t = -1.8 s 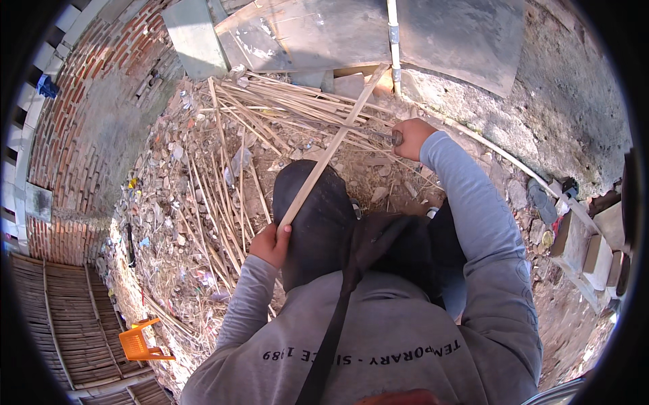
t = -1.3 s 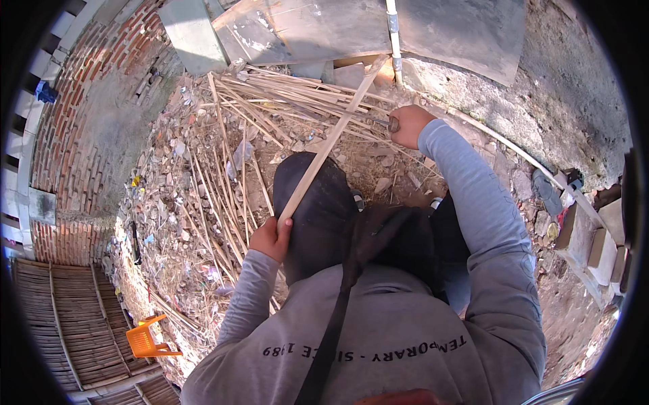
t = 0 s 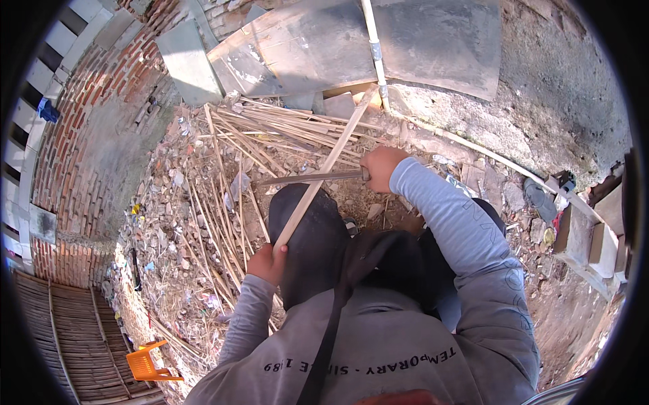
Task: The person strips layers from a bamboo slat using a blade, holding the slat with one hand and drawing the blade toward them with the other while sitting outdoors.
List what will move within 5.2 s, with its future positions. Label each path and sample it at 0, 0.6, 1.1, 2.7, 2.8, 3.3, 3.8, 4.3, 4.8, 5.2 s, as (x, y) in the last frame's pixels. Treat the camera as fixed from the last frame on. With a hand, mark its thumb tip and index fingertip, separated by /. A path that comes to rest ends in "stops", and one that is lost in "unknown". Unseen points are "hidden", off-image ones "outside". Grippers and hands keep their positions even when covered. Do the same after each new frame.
long bamboo slat: (324, 170) (325, 167) (323, 163) (311, 164) (311, 165) (312, 170) (319, 174) (323, 175) (322, 177) (319, 189)
long knife with wooden handle: (317, 177) (323, 179) (323, 162) (316, 178) (316, 179) (323, 180) (325, 175) (323, 172) (322, 178) (321, 179)
left hand: (285, 247)/(273, 257) (286, 243)/(277, 255) (284, 242)/(280, 253) (281, 240)/(276, 253) (281, 240)/(276, 252) (285, 247)/(272, 256) (286, 256)/(274, 259) (287, 256)/(277, 259) (285, 257)/(277, 262) (286, 265)/(278, 272)
right hand: (372, 182)/(373, 172) (370, 172)/(372, 159) (374, 168)/(377, 159) (370, 179)/(369, 169) (370, 179)/(369, 168) (372, 181)/(371, 170) (375, 178)/(373, 166) (374, 177)/(375, 165) (371, 183)/(373, 171) (370, 183)/(371, 172)

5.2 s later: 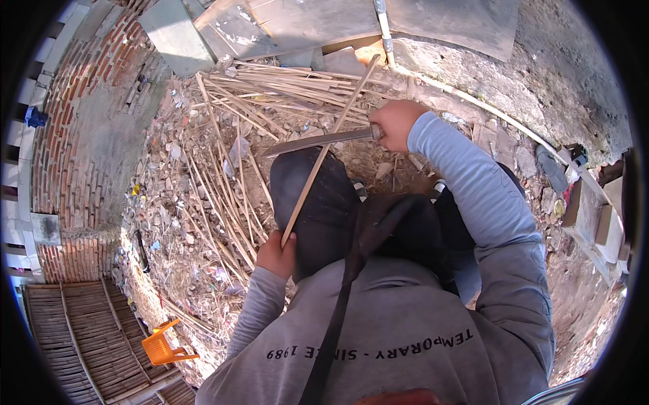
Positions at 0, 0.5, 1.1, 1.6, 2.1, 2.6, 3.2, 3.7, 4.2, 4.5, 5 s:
long bamboo slat: (324, 150) (328, 142) (328, 138) (326, 137) (327, 137) (327, 136) (327, 136) (326, 135) (326, 135) stops
long knife with wooden handle: (327, 139) (320, 141) (319, 143) (323, 125) (320, 130) (319, 135) (321, 132) (319, 130) (319, 131) (319, 131) (331, 123)
right hand: (381, 142)/(382, 129) (376, 144)/(379, 133) (377, 142)/(378, 132) (382, 135)/(379, 126) (376, 137)/(378, 127) (376, 139)/(378, 128) (378, 137)/(379, 126) (377, 138)/(377, 127) (375, 138)/(376, 127) (376, 138)/(377, 127) (391, 133)/(383, 119)

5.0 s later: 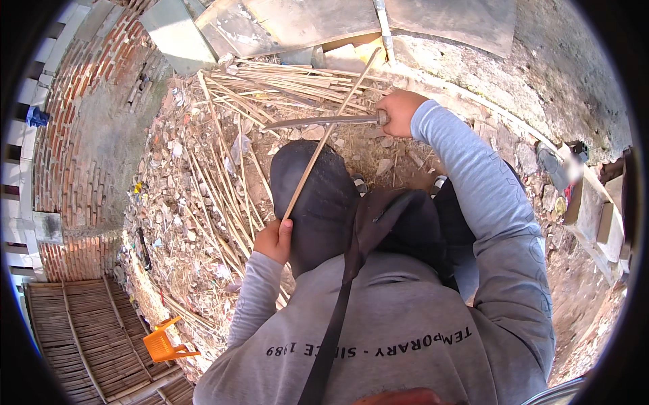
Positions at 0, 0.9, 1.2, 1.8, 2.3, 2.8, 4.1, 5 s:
long knife with wooden handle: (329, 119) (332, 107) (328, 112) (328, 115) (329, 112) (329, 109) stops

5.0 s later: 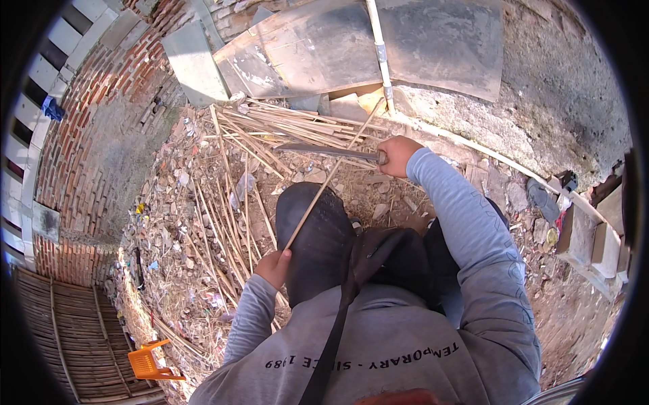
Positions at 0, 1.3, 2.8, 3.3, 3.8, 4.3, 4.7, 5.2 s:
long knife with wooden handle: (335, 152) (333, 150) (331, 151) (342, 166) (357, 148) (382, 156) (385, 153) (349, 162)
left hand: (285, 250)/(286, 262) (287, 251)/(285, 264) (290, 251)/(284, 263) (294, 252)/(288, 266) (298, 250)/(293, 262) (303, 249)/(301, 259) (302, 245)/(302, 255) (298, 243)/(295, 257)
right hand: (381, 168)/(386, 158) (381, 170)/(381, 156) (378, 167)/(377, 152) (396, 169)/(397, 158) (400, 164)/(400, 156) (423, 180)/(429, 168) (433, 176)/(442, 164) (400, 183)/(406, 171)

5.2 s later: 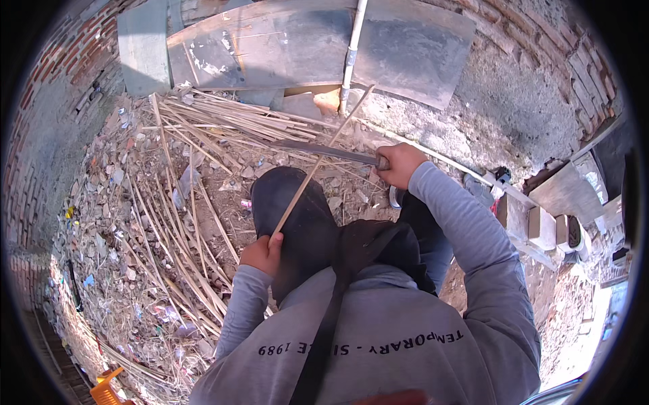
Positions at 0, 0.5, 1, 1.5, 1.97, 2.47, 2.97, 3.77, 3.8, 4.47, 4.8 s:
long bamboo slat: (318, 162) (308, 168) (307, 171) (310, 171) (307, 172) (304, 167) (305, 166) (312, 175) (313, 175) (304, 173) (299, 173)
long knife with wooden handle: (334, 153) (311, 166) (319, 153) (325, 145) (306, 166) (308, 153) (316, 139) (309, 168) (311, 166) (333, 132) (319, 150)
left hand: (281, 234)/(272, 251) (267, 245)/(258, 263) (264, 248)/(256, 266) (268, 244)/(259, 263) (264, 242)/(258, 262) (264, 241)/(262, 258) (268, 242)/(260, 259) (263, 241)/(263, 267) (264, 242)/(263, 268) (269, 252)/(261, 266) (261, 252)/(260, 265)
right hand: (382, 173)/(386, 163) (360, 178)/(359, 169) (367, 171)/(365, 164) (370, 161)/(371, 152) (359, 165)/(356, 156) (359, 158)/(358, 151) (363, 160)/(360, 153) (358, 168)/(356, 158) (360, 168)/(358, 158) (363, 155)/(365, 143) (361, 166)/(361, 152)

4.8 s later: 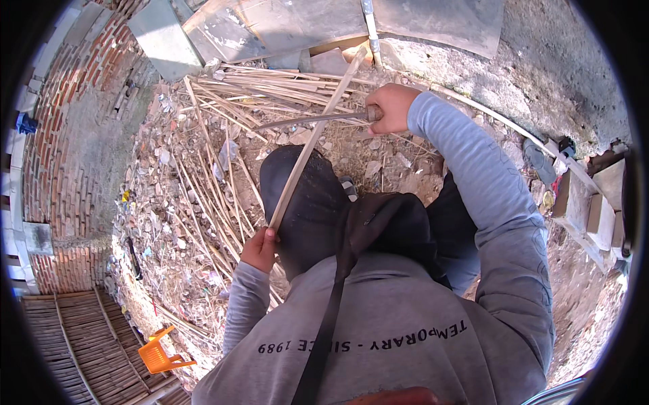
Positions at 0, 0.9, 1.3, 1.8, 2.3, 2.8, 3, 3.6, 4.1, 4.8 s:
long knife with wooden handle: (322, 117) (339, 93) (341, 89) (324, 105) (309, 138) (314, 136) (344, 83) (330, 75) stops
left hand: (272, 230)/(276, 241) (279, 225)/(273, 230) (278, 224)/(272, 230) (277, 222)/(271, 225) (277, 223)/(270, 228) (279, 223)/(272, 226) (279, 223)/(272, 223) (275, 228)/(272, 229) stops
right hand: (373, 132)/(376, 113) (385, 112)/(384, 104) (386, 111)/(384, 102) (385, 118)/(381, 111) (377, 123)/(372, 115) (382, 114)/(378, 105) (399, 99)/(396, 93) (388, 97)/(387, 86) (396, 95)/(392, 85) (395, 92)/(391, 78)

